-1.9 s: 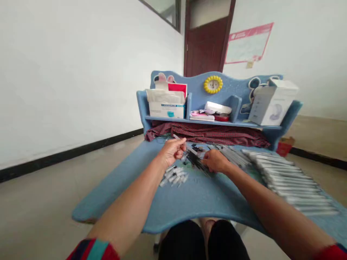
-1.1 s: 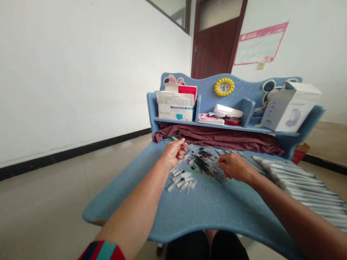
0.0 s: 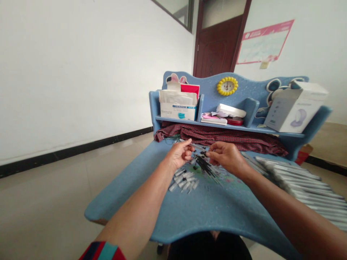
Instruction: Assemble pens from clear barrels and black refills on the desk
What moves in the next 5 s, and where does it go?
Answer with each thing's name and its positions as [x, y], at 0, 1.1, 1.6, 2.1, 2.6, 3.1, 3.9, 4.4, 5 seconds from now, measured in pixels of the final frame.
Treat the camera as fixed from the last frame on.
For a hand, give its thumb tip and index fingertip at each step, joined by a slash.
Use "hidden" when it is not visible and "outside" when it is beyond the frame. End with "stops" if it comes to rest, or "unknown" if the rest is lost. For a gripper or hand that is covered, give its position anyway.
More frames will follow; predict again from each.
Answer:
clear pen with grey grip: [191, 144] [186, 141] [192, 147] [193, 148] [196, 150] stops
left hand: [192, 140]/[191, 146] [185, 136]/[184, 142] [192, 141]/[190, 146] [195, 143]/[193, 149] [197, 144]/[195, 149] stops
right hand: [206, 153]/[210, 155] [205, 157]/[205, 160] [210, 158]/[208, 159] [210, 160]/[207, 161] [210, 161]/[208, 165] [208, 163]/[208, 165] [206, 160]/[209, 161] stops

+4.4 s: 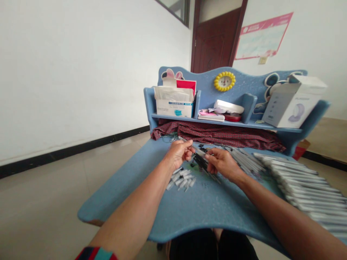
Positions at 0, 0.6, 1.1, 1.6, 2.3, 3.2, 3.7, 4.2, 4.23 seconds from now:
clear pen with grey grip: [193, 147] [193, 147] [193, 147] [195, 146] [186, 139] [182, 138] stops
left hand: [194, 141]/[192, 146] [194, 141]/[193, 147] [195, 141]/[193, 147] [196, 142]/[195, 146] [189, 138]/[187, 139] [185, 136]/[183, 139] [185, 137]/[183, 139] [187, 136]/[184, 139] [189, 137]/[186, 140]
right hand: [204, 156]/[206, 161] [203, 156]/[207, 161] [205, 153]/[206, 161] [207, 155]/[209, 161] [199, 165]/[201, 170] [193, 160]/[189, 161] [192, 160]/[189, 162] [193, 156]/[192, 156] [195, 152]/[194, 152]

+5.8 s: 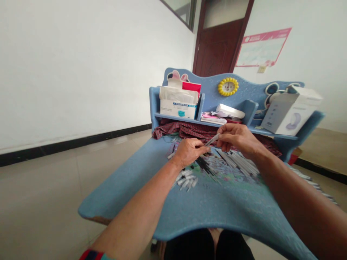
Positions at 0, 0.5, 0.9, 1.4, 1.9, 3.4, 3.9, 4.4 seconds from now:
clear pen with grey grip: [212, 141] [221, 156] [227, 163] [233, 170] [222, 151] [289, 165] hidden hidden
left hand: [209, 149]/[206, 153] [215, 160]/[209, 163] [222, 168]/[215, 167] [229, 174]/[222, 175] [226, 150]/[225, 161] [217, 151]/[213, 154] [205, 147]/[202, 151] [199, 153]/[195, 158]
right hand: [217, 139]/[218, 138] [230, 158]/[230, 159] [235, 164]/[239, 167] [241, 170]/[243, 173] [223, 156]/[221, 153] [323, 182]/[310, 180] unknown

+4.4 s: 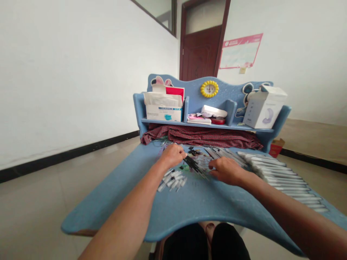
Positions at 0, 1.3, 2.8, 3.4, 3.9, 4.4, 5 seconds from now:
black pen refill: hidden [197, 169] hidden hidden [201, 153] [193, 144] [195, 145]
left hand: [186, 155]/[183, 160] [195, 170]/[197, 170] unknown

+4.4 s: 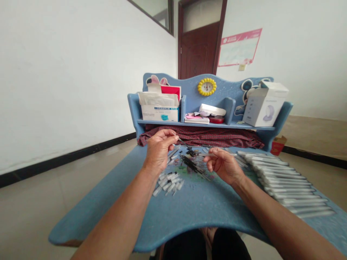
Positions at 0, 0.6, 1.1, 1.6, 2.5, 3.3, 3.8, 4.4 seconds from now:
clear pen barrel: [219, 155] [219, 154] [214, 153] [220, 153] [226, 151] [218, 151] [216, 151] [215, 153]
black pen refill: [189, 146] [191, 147] [203, 152] hidden hidden hidden hidden hidden
left hand: [179, 137]/[175, 136] [178, 138]/[173, 136] [198, 151]/[201, 151] [179, 152]/[181, 154] [187, 153]/[187, 149] [201, 152]/[199, 148] [202, 153]/[200, 149] [203, 154]/[200, 152]
right hand: [213, 152]/[211, 153] [216, 150]/[213, 151] [213, 153]/[210, 151] [218, 150]/[216, 149] [220, 147]/[218, 147] [218, 149]/[215, 149] [217, 150]/[214, 150] [215, 151]/[213, 151]

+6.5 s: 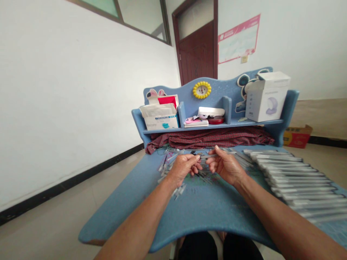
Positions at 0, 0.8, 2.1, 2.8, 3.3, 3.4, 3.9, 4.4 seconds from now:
left hand: [201, 157]/[202, 164] [201, 160]/[200, 162] [205, 162]/[202, 167] [208, 165]/[202, 168] [204, 161]/[203, 169] [205, 163]/[202, 169] [205, 161]/[203, 170] [208, 167]/[204, 171]
right hand: [214, 147]/[209, 154] [210, 155]/[208, 155] [211, 150]/[212, 160] stops

